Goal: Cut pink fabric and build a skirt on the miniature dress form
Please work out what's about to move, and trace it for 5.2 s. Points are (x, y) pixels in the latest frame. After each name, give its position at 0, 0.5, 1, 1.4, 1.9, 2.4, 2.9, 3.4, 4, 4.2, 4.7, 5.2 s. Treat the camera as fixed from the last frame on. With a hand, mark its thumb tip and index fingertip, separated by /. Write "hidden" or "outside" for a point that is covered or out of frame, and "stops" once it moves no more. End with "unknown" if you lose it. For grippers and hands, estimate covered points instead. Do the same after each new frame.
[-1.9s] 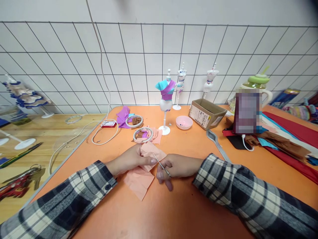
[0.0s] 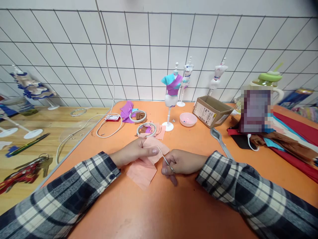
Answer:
small metal scissors: (167, 163) (169, 163) (168, 164) (168, 164) (169, 164) (175, 154) (173, 140) (175, 141) (172, 143) (172, 141) (174, 142) (177, 145)
left hand: (160, 152)/(164, 154) (162, 155)/(166, 157) (162, 158)/(166, 159) (159, 153)/(164, 153) (160, 153)/(168, 152) (153, 149)/(157, 145) (147, 157)/(144, 156) (151, 161)/(145, 161) (156, 155)/(153, 156) (157, 153)/(156, 153) (156, 151)/(160, 151) (155, 151)/(158, 146)
right hand: (160, 176)/(169, 179) (160, 168)/(167, 180) (160, 176)/(167, 183) (161, 178)/(165, 181) (159, 174)/(165, 180) (174, 165)/(170, 164) (174, 150)/(173, 140) (172, 149)/(174, 146) (172, 156)/(175, 150) (171, 149)/(174, 145) (171, 152)/(176, 144) (180, 149)/(176, 156)

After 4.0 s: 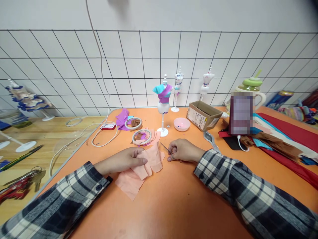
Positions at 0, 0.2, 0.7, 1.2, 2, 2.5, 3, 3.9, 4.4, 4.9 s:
small metal scissors: (166, 149) (167, 146) (169, 148) (170, 150) (163, 167) stops
large pink fabric piece: (140, 170) (139, 168) (139, 167) (141, 163) (140, 166) (141, 166) (142, 168) stops
left hand: (150, 162)/(148, 163) (151, 159)/(150, 160) (150, 157)/(154, 157) (149, 157)/(152, 152) (150, 163)/(155, 155) (153, 160)/(154, 153) (154, 162)/(154, 154) (154, 163)/(154, 153) (155, 165)/(156, 154) (154, 164)/(155, 156)
right hand: (167, 162)/(170, 155) (166, 155)/(169, 151) (166, 158)/(171, 150) (172, 155)/(170, 161) (161, 176)/(165, 179) (158, 177)/(164, 179) (158, 178)/(163, 179) (160, 181)/(164, 179) stops

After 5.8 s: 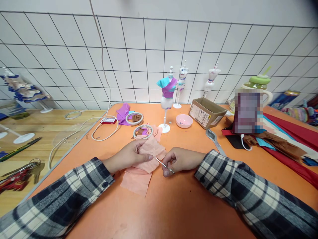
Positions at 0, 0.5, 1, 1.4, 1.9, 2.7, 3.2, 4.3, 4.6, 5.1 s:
left hand: (155, 159)/(157, 149) (155, 158)/(156, 149) (156, 159)/(159, 147) (156, 159)/(159, 146) (156, 159)/(159, 144) (157, 160)/(161, 147) (158, 160)/(161, 145) (156, 157)/(156, 139) (155, 157)/(155, 134) (153, 155)/(154, 137)

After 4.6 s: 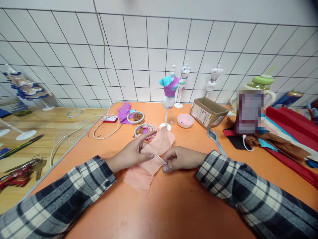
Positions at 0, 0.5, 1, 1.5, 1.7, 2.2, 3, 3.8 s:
large pink fabric piece: (150, 162) (150, 161) (149, 168) (148, 168) (148, 168) (148, 166) (147, 168) (147, 169)
left hand: (156, 156)/(156, 133) (154, 154)/(155, 136) (153, 163)/(156, 143) (155, 164)/(160, 153) (156, 161)/(154, 159) (152, 150)/(150, 156) (157, 161)/(156, 161) (157, 160)/(156, 161)
right hand: (162, 173)/(167, 173) (165, 176)/(168, 175) (171, 181)/(168, 178) (170, 180)/(163, 178) (170, 182)/(164, 178) (171, 181)/(162, 178) (165, 180)/(160, 175) (164, 179)/(161, 174)

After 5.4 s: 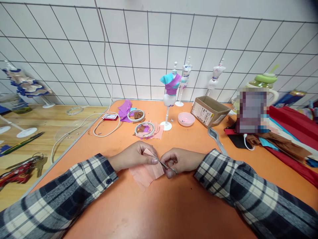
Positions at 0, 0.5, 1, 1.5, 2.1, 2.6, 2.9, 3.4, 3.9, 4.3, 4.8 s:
small metal scissors: (166, 165) (167, 164) (166, 166) (166, 163) (164, 167) (166, 165) (166, 166) (165, 166) (165, 166) (166, 159) (170, 142)
large pink fabric piece: (148, 170) (148, 166) (147, 170) (146, 168) (146, 173) (147, 170) (146, 175) (147, 177) (147, 177) (146, 173) (150, 169)
left hand: (159, 164)/(157, 165) (158, 155)/(157, 156) (159, 161)/(157, 163) (157, 155)/(158, 154) (158, 162)/(157, 164) (157, 152)/(156, 155) (157, 158)/(158, 162) (158, 161)/(157, 163) (159, 162)/(158, 164) (159, 154)/(160, 156) (157, 149)/(158, 143)
right hand: (167, 183)/(166, 176) (164, 176)/(163, 171) (166, 180)/(166, 175) (164, 176)/(163, 172) (166, 185)/(164, 177) (164, 176)/(163, 173) (167, 184)/(164, 176) (165, 182)/(163, 175) (164, 179)/(164, 174) (162, 167)/(163, 164) (161, 151)/(168, 145)

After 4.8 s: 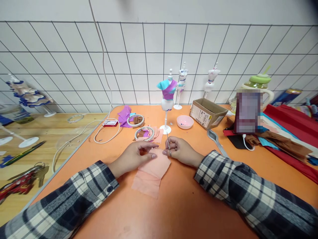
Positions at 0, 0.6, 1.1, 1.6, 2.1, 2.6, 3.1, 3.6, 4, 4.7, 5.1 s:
small metal scissors: (169, 146) (160, 129) (162, 131) (163, 130) (163, 140) (164, 154) (169, 154) (183, 132) (185, 130) (167, 167) (169, 168)
large pink fabric piece: (151, 174) (150, 176) (150, 176) (150, 176) (150, 176) (150, 176) (153, 171) (157, 152) (152, 146) (153, 148) (154, 150)
small pink fabric offcut: (161, 145) (155, 138) (158, 138) (162, 141) (155, 131) (155, 131) (155, 131) (155, 131) hidden hidden hidden
left hand: (157, 154)/(158, 148) (143, 139)/(142, 139) (145, 140)/(145, 140) (145, 145)/(149, 145) (137, 140)/(143, 135) (153, 153)/(155, 137) (157, 163)/(159, 138) (157, 166)/(160, 157) (156, 155)/(155, 152) (156, 155)/(157, 145) (155, 156)/(158, 144)
right hand: (161, 155)/(167, 150) (164, 135)/(162, 135) (164, 137)/(164, 136) (164, 137)/(165, 137) (160, 148)/(163, 146) (163, 162)/(163, 160) (162, 158)/(165, 156) (171, 138)/(179, 138) (174, 135)/(173, 137) (160, 175)/(165, 178) (164, 182)/(165, 182)

